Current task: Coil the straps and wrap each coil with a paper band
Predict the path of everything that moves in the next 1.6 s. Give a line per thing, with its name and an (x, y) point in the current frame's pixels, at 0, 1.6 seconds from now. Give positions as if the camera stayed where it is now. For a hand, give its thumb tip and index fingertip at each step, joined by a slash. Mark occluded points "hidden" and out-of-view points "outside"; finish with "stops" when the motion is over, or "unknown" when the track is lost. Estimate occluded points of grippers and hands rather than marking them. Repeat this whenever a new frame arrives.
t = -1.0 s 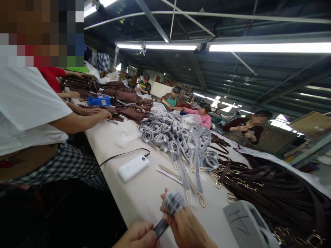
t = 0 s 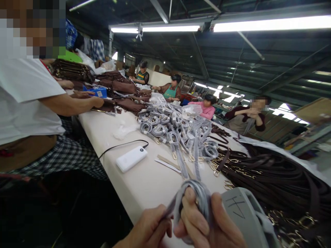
grey plastic-sleeved strap with gold clasps: (191, 203) (193, 220)
left hand: (173, 226)/(173, 231) (176, 228)/(182, 246)

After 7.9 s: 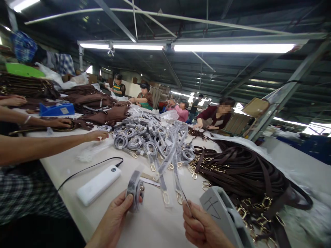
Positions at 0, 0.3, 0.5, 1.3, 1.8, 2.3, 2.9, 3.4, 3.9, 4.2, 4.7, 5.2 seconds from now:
grey plastic-sleeved strap with gold clasps: (135, 191) (136, 191) (134, 186) (136, 188) (149, 187) (168, 195) (181, 202) (169, 200) (171, 204) (171, 200) (167, 205) (163, 207)
brown and white paper band: (183, 194) (168, 204) (161, 222) (156, 225) (169, 208) (177, 213) (176, 204) (172, 206) (174, 211) (181, 221) (170, 204) (170, 223)
left hand: (134, 194)/(140, 201) (136, 192)/(141, 198) (136, 191)/(140, 194) (138, 195)/(142, 199) (152, 189)/(153, 197) (172, 201)/(174, 204) (181, 216)/(186, 223) (178, 216)/(179, 215) (173, 215)/(175, 226) (170, 210)/(168, 217) (169, 221)/(172, 231) (165, 231)/(176, 221)
right hand: (189, 203)/(189, 217) (174, 210)/(179, 223) (172, 225)/(172, 235) (172, 236)/(163, 226) (175, 213)/(178, 228) (182, 217)/(187, 232) (186, 215)/(184, 217) (183, 218)/(180, 215) (180, 224)/(178, 227) (185, 242)/(176, 217) (179, 220)/(172, 225) (174, 223)/(173, 228)

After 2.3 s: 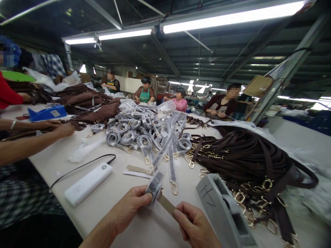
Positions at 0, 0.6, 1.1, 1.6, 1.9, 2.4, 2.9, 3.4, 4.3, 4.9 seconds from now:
grey plastic-sleeved strap with gold clasps: (155, 189) (170, 195) (159, 193) (161, 197) (160, 193) (157, 198) (153, 200) (154, 206) (161, 225) (160, 223)
brown and white paper band: (168, 205) (166, 197) (163, 199) (164, 203) (170, 213) (160, 197) (160, 216) (160, 211) (161, 223) (162, 220)
left hand: (156, 196)/(162, 197) (168, 209)/(173, 216) (167, 209)/(168, 208) (161, 208)/(163, 219) (158, 204)/(156, 211) (158, 215)/(161, 224) (155, 224)/(166, 213) (159, 217)/(166, 209) (155, 238)/(162, 240) (158, 228)/(165, 237)
right hand: (172, 209)/(178, 223) (174, 208)/(175, 208) (172, 210)/(171, 207) (169, 216)/(169, 219) (172, 235)/(165, 210) (168, 213)/(161, 218) (164, 215)/(163, 221) (157, 209)/(163, 216) (158, 205)/(160, 212) (160, 219)/(158, 213)

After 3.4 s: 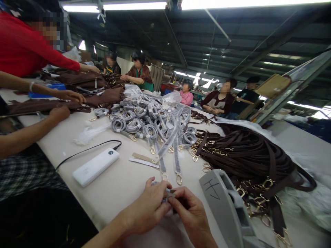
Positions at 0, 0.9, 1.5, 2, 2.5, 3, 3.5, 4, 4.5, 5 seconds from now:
grey plastic-sleeved strap with gold clasps: (163, 194) (174, 212) (171, 210) (170, 207) (169, 207) (169, 206) (165, 199) (161, 210) (164, 207) (163, 178)
brown and white paper band: (169, 198) (173, 211) (173, 208) (172, 204) (171, 203) (171, 203) (167, 203) (166, 209) (164, 203) (157, 181)
left hand: (169, 205)/(175, 197) (168, 224)/(174, 226) (169, 214)/(176, 223) (169, 212)/(174, 219) (171, 208)/(173, 215) (165, 210)/(171, 216) (165, 215)/(169, 225) (167, 216)/(168, 219) (169, 215)/(169, 215) (162, 183)/(159, 187)
right hand: (168, 197)/(172, 204) (171, 194)/(171, 200) (172, 206)/(168, 200) (169, 198)/(173, 200) (172, 197)/(174, 206) (169, 199)/(175, 207) (173, 204)/(168, 212) (172, 210)/(165, 217) (176, 220)/(162, 210) (271, 205)/(260, 207)

